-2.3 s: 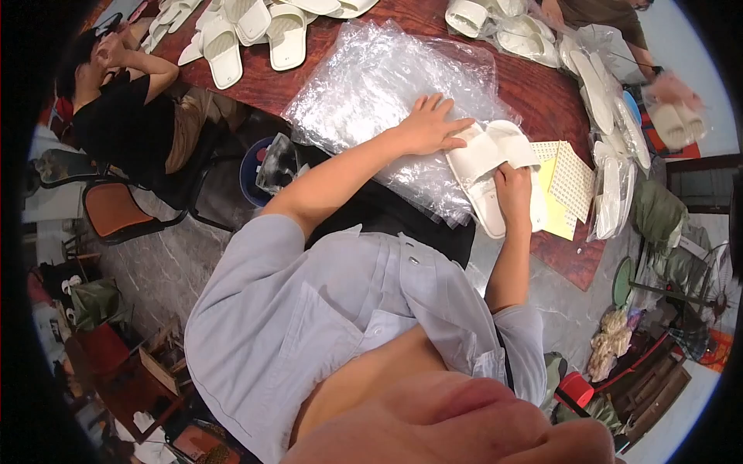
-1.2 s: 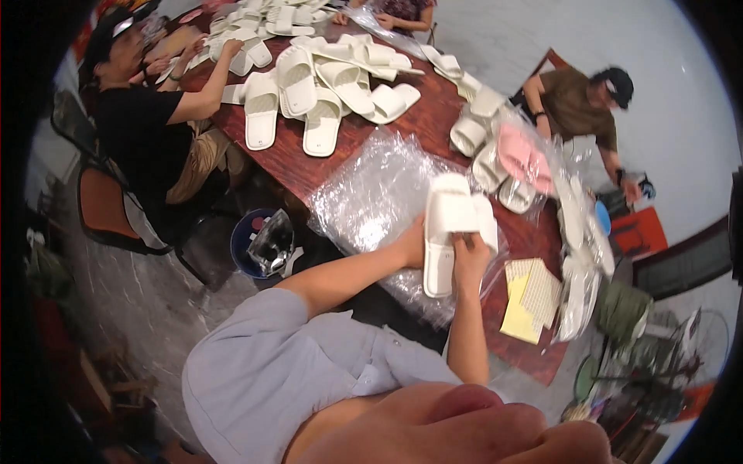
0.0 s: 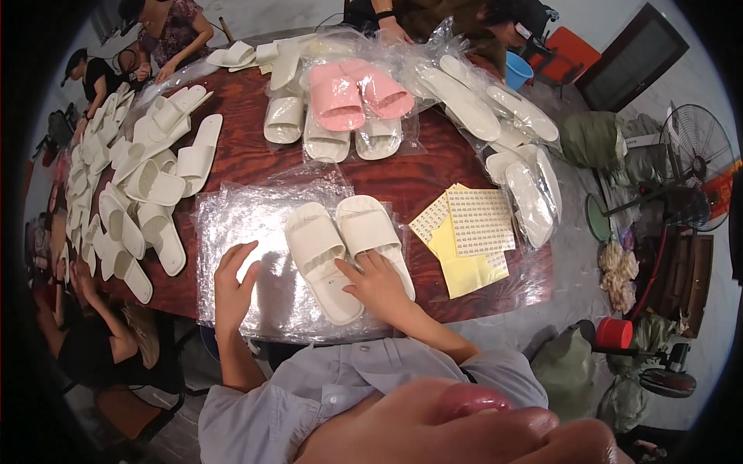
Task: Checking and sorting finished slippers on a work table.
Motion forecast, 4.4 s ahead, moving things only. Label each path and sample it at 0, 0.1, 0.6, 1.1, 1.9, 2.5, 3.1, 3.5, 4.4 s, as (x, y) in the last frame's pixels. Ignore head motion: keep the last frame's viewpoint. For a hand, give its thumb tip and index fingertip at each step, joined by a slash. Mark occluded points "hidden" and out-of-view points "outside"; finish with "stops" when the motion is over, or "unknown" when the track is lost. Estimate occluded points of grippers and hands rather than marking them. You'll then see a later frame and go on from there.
left hand: (255, 266)/(253, 245) (284, 269)/(280, 238) (340, 250)/(336, 218) (339, 237)/(334, 196) (374, 240)/(368, 201) (368, 247)/(363, 210) (367, 246)/(363, 212) (369, 246)/(363, 213) (366, 232)/(360, 210)
right hand: (347, 289)/(339, 260) (346, 291)/(339, 262) (351, 296)/(341, 269) (418, 274)/(416, 263) (408, 292)/(407, 283) (345, 283)/(344, 271) (337, 282)/(335, 275) (336, 280)/(334, 274) (331, 278)/(328, 271)

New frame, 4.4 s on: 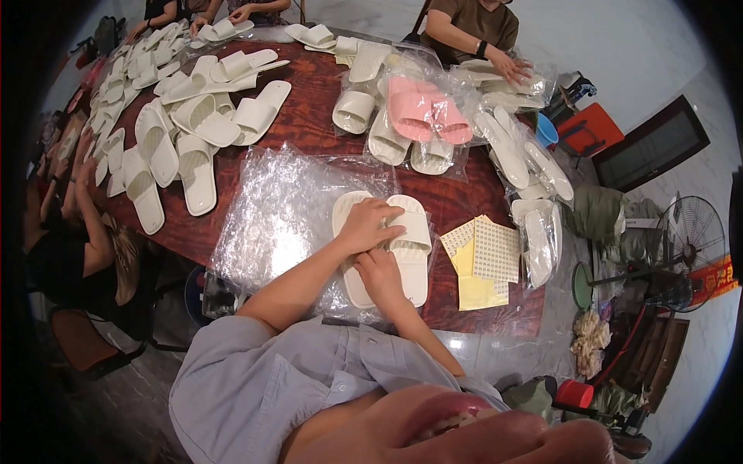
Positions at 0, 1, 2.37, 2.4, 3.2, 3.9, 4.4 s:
pair of white slide slippers: (382, 247) (383, 247) (371, 189) (362, 180) hidden hidden hidden
left hand: (401, 233)/(399, 213) (398, 228)/(398, 211) (385, 189)/(395, 155) (378, 177)/(388, 141) (345, 210)/(355, 187) (387, 278)/(401, 254) (386, 279)/(400, 253)
right hand: (356, 266)/(356, 259) (356, 267)/(359, 263) (363, 299)/(360, 274) (363, 298)/(360, 273) (364, 300)/(361, 274) (349, 132)/(329, 111) (337, 100)/(329, 78)

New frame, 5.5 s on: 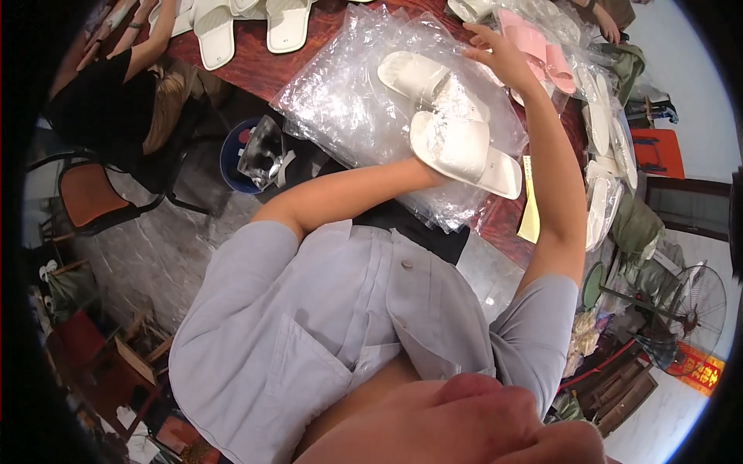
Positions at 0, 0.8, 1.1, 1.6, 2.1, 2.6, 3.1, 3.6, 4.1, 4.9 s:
pair of white slide slippers: (450, 122) (444, 111) (432, 111) (438, 114) (414, 127) (487, 133) (483, 139) (477, 142) (479, 144) (557, 197)
left hand: (472, 166)/(486, 152) (476, 217)/(496, 196) (488, 247)/(525, 244) (395, 55)/(400, 45) (393, 55)/(401, 46) (391, 67)/(399, 52) (432, 92)/(446, 68) (448, 110)/(462, 91) (450, 111)/(464, 92) (454, 113)/(466, 93)
right hand: (461, 51)/(463, 30) (487, 149)/(480, 115) (471, 139)/(475, 111) (469, 119)/(466, 109) (408, 119)/(394, 90) (482, 136)/(476, 110) (476, 142)/(478, 118) (469, 152)/(475, 122) (472, 152)/(472, 118) (566, 194)/(577, 182)

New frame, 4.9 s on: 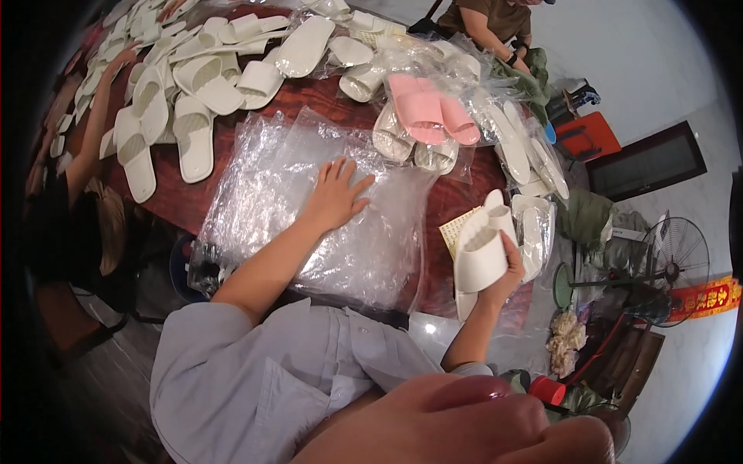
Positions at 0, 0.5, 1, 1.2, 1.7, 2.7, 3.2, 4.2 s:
pair of white slide slippers: (484, 249) (296, 222) (378, 179) (383, 194) (379, 212) stops
left hand: (365, 200)/(372, 177) (365, 195)/(367, 176) (373, 193)/(373, 169) (369, 192)/(371, 168) (339, 140)/(344, 128) (383, 202)/(383, 178) stops
right hand: (490, 247)/(499, 230) (290, 175)/(277, 153) (384, 157)/(381, 149) (394, 183)/(399, 168) (375, 209)/(389, 172) (376, 244)/(376, 238) (364, 244)/(367, 240) (366, 242)/(369, 238)

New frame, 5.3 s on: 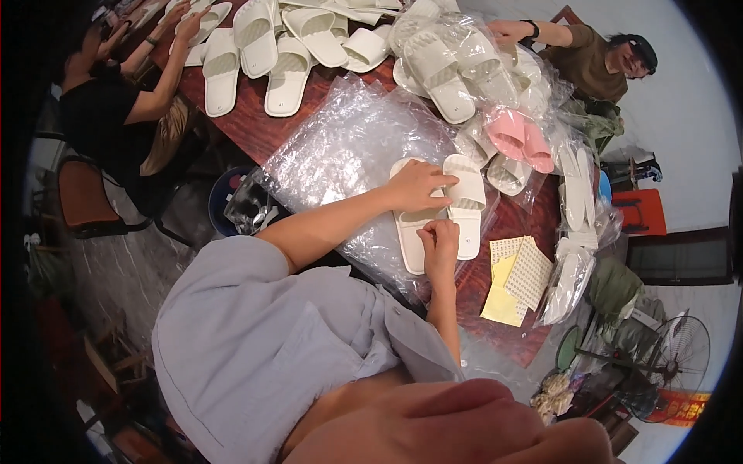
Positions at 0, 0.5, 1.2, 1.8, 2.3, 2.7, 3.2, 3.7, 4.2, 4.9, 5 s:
left hand: (447, 204)/(454, 183) (446, 204)/(454, 182) (441, 204)/(450, 182) (440, 202)/(452, 180) (438, 203)/(449, 182) (440, 202)/(452, 180) (442, 204)/(450, 183) (449, 202)/(455, 181) (449, 204)/(453, 184) (600, 96)/(624, 59) (620, 53)/(639, 29)
right hand: (420, 233)/(427, 228) (419, 233)/(423, 230) (414, 232)/(420, 230) (415, 233)/(421, 229) (417, 236)/(423, 234) (431, 248)/(437, 245) (438, 247)/(437, 248) (449, 253)/(454, 251) (426, 258)/(430, 253) (420, 255)/(428, 251) (420, 257)/(429, 254)

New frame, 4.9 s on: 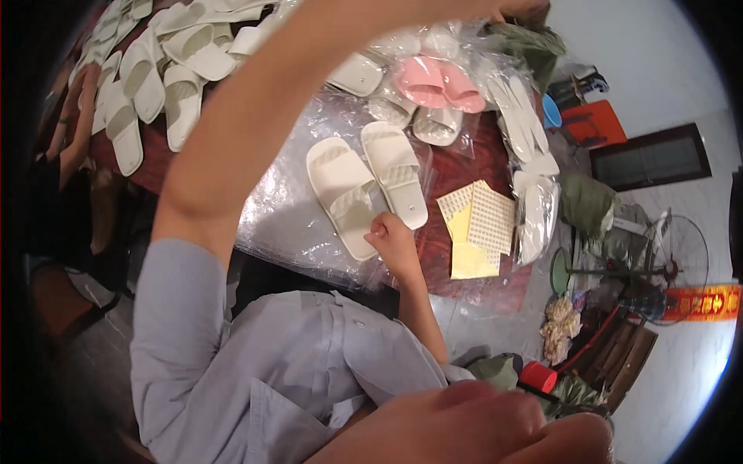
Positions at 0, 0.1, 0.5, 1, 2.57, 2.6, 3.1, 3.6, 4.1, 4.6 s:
pair of white slide slippers: (370, 187) (369, 187) (373, 187) (369, 189) (374, 188) (373, 186) (371, 187) (371, 187) (371, 161) (218, 81)
left hand: (512, 9)/outside outside (395, 171)/(412, 141) (377, 181)/(395, 156) (381, 172)/(397, 151) (380, 172)/(396, 150) (375, 177)/(391, 154) (391, 184)/(392, 142) (382, 145)/(391, 118) (203, 51)/(207, 22)
right hand: (368, 236)/(375, 230) (369, 238)/(377, 233) (365, 242)/(375, 235) (367, 244)/(375, 233) (377, 220)/(384, 221) (379, 219)/(385, 219) (623, 97)/(681, 128) (421, 176)/(478, 157) (391, 212)/(418, 203) (375, 210)/(383, 195)

